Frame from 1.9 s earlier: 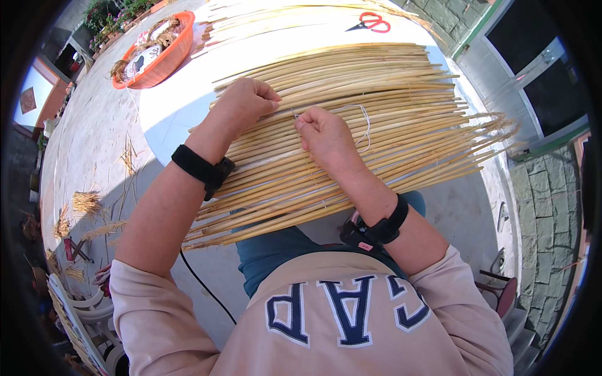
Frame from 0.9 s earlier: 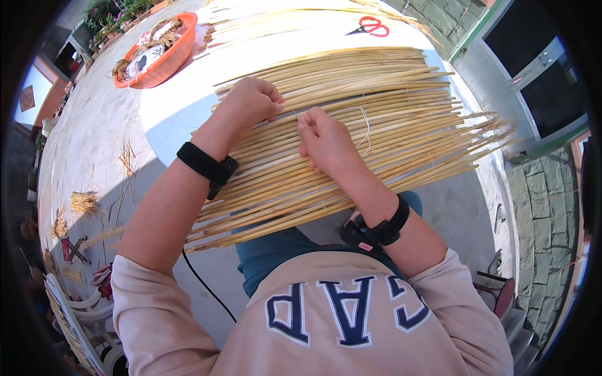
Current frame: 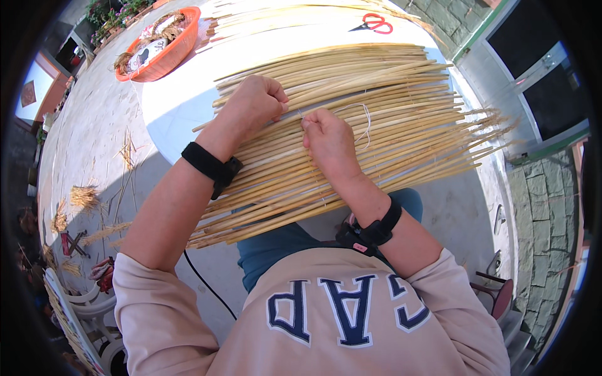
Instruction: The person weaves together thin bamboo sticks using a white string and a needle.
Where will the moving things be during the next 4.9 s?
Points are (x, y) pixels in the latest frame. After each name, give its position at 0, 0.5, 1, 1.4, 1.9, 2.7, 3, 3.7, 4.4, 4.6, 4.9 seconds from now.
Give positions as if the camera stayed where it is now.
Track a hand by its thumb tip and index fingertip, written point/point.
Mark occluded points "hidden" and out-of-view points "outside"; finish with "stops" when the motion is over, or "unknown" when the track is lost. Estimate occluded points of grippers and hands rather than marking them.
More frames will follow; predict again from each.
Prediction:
white string: (367, 118) (368, 120) (367, 120) (314, 109) (309, 115) (316, 120) (307, 113) (314, 116) (377, 52) (387, 90) (349, 125)
needle: (301, 116) (305, 116) (304, 118) (297, 102) (293, 98) (296, 102) (293, 92) (306, 43) (393, 13) (426, 8) (346, 63)
left hand: (286, 107)/(283, 107) (288, 111)/(286, 106) (292, 113)/(290, 109) (288, 108)/(284, 103) (291, 113)/(286, 104) (295, 120)/(285, 113) (295, 116)/(287, 106) (296, 119)/(287, 111) (288, 120)/(283, 107) (281, 122)/(278, 102) (294, 141)/(273, 101)
right hand: (304, 122)/(304, 127) (312, 122)/(313, 120) (310, 118)/(315, 120) (325, 90)/(329, 85) (297, 99)/(300, 99) (298, 107)/(303, 108) (295, 94)/(301, 94) (298, 48)/(302, 50) outside (443, 2)/(439, 5) (343, 69)/(343, 71)

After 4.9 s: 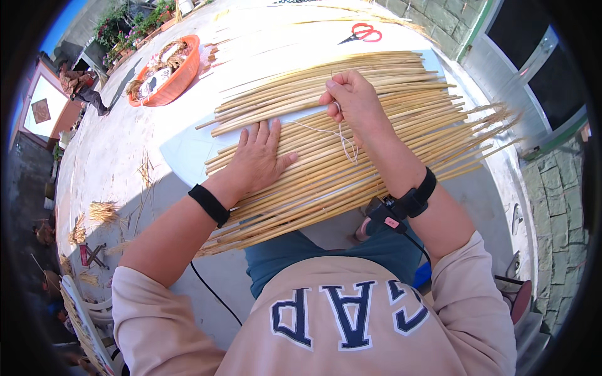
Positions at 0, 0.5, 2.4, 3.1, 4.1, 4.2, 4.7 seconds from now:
white string: (340, 136) (338, 143) (361, 149) (361, 151) stops
needle: (332, 77) (325, 103) (289, 126) stops
left hand: (292, 155)/(272, 119) (263, 121)/(263, 115) (279, 123)/(274, 125) stops
right hand: (329, 83)/(331, 85) (323, 107)/(324, 107) (298, 137)/(295, 136) (297, 135)/(296, 138) (298, 137)/(299, 139) stops

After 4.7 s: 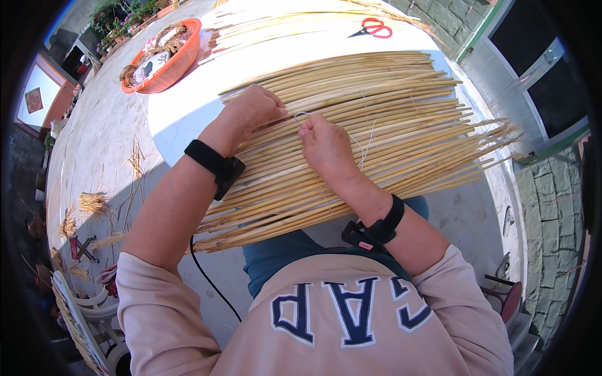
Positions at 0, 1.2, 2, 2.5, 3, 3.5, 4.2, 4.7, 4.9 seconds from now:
needle: (297, 120) (301, 124) (305, 125) (307, 126) stops

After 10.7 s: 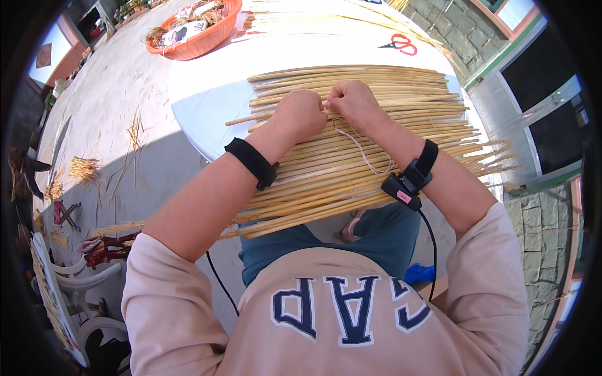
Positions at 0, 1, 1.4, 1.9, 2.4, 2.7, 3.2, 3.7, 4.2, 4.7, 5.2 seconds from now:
bamboo stick mat: (352, 150) (349, 150) (350, 151) (350, 151) (353, 152) (352, 152) (357, 154) (357, 153) (350, 147) (356, 151) (349, 138)
white string: (359, 148) (356, 140) (355, 141) (356, 142) (355, 141) (356, 139) (351, 129) (375, 74) (402, 83) (361, 115) (361, 96)
needle: (325, 107) (322, 102) (322, 105) (323, 109) (324, 102) (323, 107) (345, 68) (393, 49) (451, 34) (372, 111) (366, 79)
left hand: (326, 115)/(316, 115) (325, 116)/(315, 114) (324, 117)/(314, 117) (322, 119)/(313, 117) (326, 119)/(316, 115) (325, 119)/(316, 115) (332, 126)/(323, 122) (324, 125)/(319, 120) (308, 111)/(307, 105) (320, 154)/(314, 118) (321, 132)/(309, 90)
right hand: (328, 106)/(331, 106) (325, 99)/(328, 97) (324, 106)/(327, 101) (326, 109)/(330, 107) (323, 100)/(329, 100) (325, 103)/(329, 101) (336, 67)/(338, 70) outside (454, 28)/(452, 26) (376, 114)/(377, 116) (369, 86)/(366, 88)

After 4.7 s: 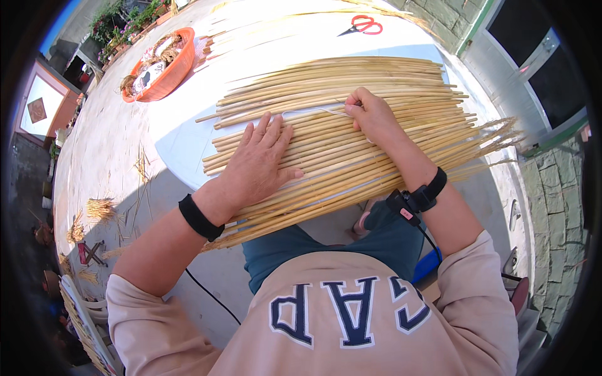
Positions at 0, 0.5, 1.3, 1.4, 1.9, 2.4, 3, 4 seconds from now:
bamboo stick mat: (331, 151) (325, 138) (320, 117) (320, 116) (326, 119) (345, 123) (350, 126) (343, 121)
white string: (333, 112) (332, 92) (356, 65) (351, 69) (341, 106) (338, 113) (346, 115) (335, 111)
needle: (344, 104) (332, 73) (386, 4) (383, 4) (383, 101) (379, 119) (384, 139) (395, 116)
left hand: (294, 162)/(282, 127) (293, 139)/(276, 99) (316, 207)/(321, 152) (315, 200)/(319, 145) (308, 201)/(329, 167) (269, 228)/(294, 192) (255, 249)/(269, 212) (284, 222)/(277, 180)
right hand: (348, 107)/(350, 108) (337, 79)/(336, 81) (389, 10)/(386, 11) (385, 13)/(383, 13) (386, 105)/(382, 104) (387, 126)/(384, 122) (387, 146)/(390, 141) (396, 123)/(396, 120)

